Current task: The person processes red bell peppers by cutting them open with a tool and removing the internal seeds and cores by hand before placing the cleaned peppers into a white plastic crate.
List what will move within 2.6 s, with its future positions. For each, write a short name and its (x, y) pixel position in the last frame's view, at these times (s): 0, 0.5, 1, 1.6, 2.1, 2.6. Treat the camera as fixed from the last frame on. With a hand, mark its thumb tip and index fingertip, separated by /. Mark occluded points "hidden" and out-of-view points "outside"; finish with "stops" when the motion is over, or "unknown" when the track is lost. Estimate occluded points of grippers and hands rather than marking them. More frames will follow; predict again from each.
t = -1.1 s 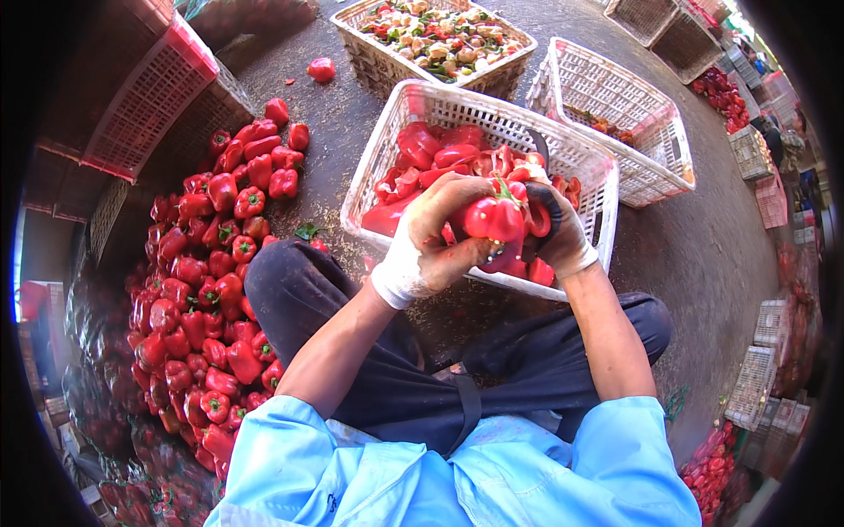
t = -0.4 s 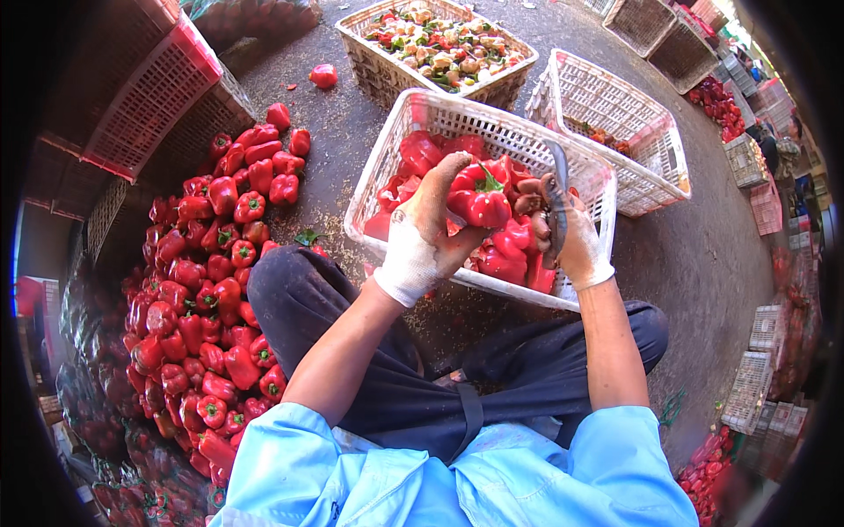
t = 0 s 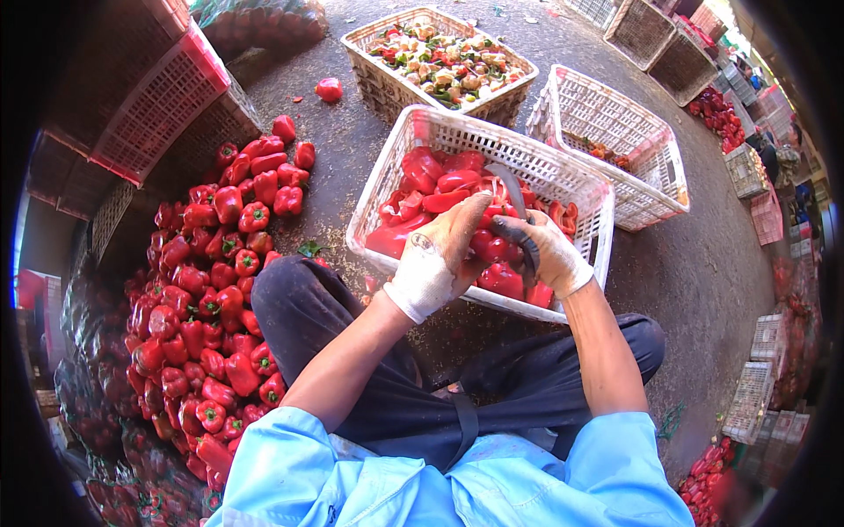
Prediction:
red bell pepper: (489, 241) (483, 255) (484, 243) (483, 239) (496, 262) (503, 274)
curved metal knife: (517, 202) (506, 206) (531, 196) (543, 194) (566, 206) (530, 89)
pale pepper core with stem: hidden hidden hidden hidden (529, 213) (495, 72)
left hand: (484, 258)/(487, 190) (479, 207)/(486, 206) (470, 190)/(474, 204) (468, 191)/(473, 205) (495, 239)/(475, 220) (494, 240)/(478, 222)
right hand: (499, 220)/(500, 227) (486, 233)/(489, 239) (500, 206)/(494, 215) (512, 204)/(501, 209) (558, 200)/(547, 214) (511, 82)/(514, 94)

